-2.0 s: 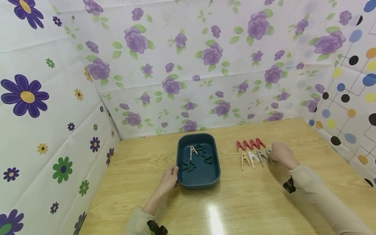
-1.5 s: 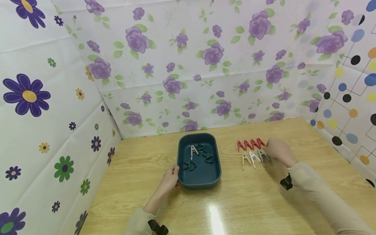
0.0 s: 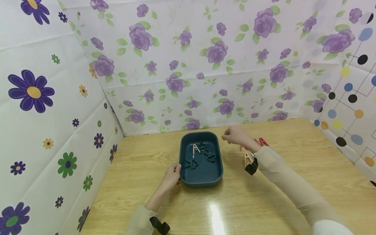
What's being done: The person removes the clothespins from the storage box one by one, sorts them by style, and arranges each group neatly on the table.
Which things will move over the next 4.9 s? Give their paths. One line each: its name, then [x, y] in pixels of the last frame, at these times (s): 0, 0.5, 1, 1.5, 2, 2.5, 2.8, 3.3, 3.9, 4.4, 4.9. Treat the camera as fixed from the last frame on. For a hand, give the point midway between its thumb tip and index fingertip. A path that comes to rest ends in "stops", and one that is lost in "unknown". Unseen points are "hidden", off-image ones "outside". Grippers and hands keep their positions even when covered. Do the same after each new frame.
pale pink clothespin: [195, 149] [195, 149] [195, 149] [195, 149] [194, 152] [193, 153] [192, 149] [197, 144] [202, 142] [212, 137] [226, 139]
right hand: [220, 139] [207, 135] [201, 139] [195, 142] [190, 149] [191, 151] [192, 150] [197, 147] [204, 146] [212, 139] [225, 141]

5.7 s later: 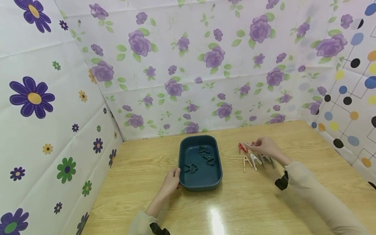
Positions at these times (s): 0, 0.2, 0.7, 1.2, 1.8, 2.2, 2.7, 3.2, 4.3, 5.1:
pale pink clothespin: [249, 146] [257, 148] [269, 150] [282, 154] [282, 157] stops
right hand: [248, 147] [255, 150] [268, 153] [279, 155] [284, 156] [278, 153] [260, 145] [243, 145] [217, 143] [202, 144]

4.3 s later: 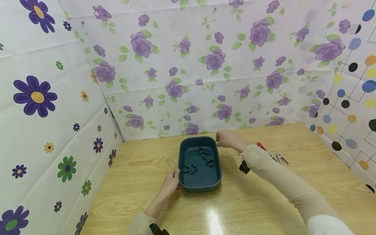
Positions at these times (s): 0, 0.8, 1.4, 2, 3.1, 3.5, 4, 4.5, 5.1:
dark green ring clip: [202, 152] [202, 152] [200, 154] [199, 155] [206, 148] [214, 153] [223, 159] [234, 167] [243, 174]
right hand: [216, 144] [202, 145] [199, 153] [195, 151] [206, 153] [214, 158] [223, 163] [234, 170] [241, 177]

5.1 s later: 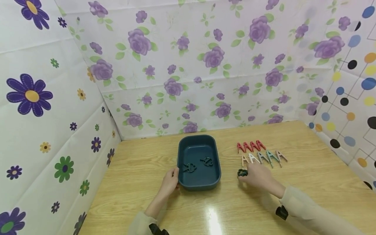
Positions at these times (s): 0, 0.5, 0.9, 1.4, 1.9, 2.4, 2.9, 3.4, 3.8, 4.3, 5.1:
dark green ring clip: [243, 173] [246, 180] [249, 184] stops
dark green ring clip: [207, 162] [207, 162] [207, 162] [207, 162] [207, 162] [207, 162] [207, 162] [204, 161] [202, 161] [200, 159] [207, 150]
right hand: [240, 176] [244, 185] [243, 180] [229, 167] [214, 159] [204, 156] [200, 157] [200, 158] [203, 158] [203, 158] [208, 153]

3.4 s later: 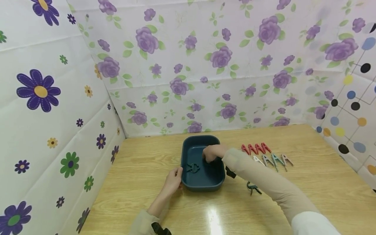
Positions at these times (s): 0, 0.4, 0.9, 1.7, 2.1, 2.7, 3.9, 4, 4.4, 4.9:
dark green ring clip: [209, 162] [206, 162] [205, 160] [212, 151] [225, 151] [242, 159] [266, 182] [266, 182] [268, 184] [269, 185]
right hand: [204, 159] [207, 159] [207, 159] [213, 154] [226, 155] [242, 164] [263, 183] [263, 183] [261, 178] [248, 167]

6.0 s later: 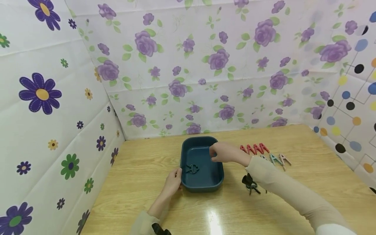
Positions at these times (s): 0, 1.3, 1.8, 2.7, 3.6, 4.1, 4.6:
dark green ring clip: [193, 170] [195, 172] [197, 173] [197, 165] [220, 151] [237, 157] [252, 165]
right hand: [209, 159] [200, 167] [199, 176] [199, 169] [218, 154] [237, 161] [252, 170]

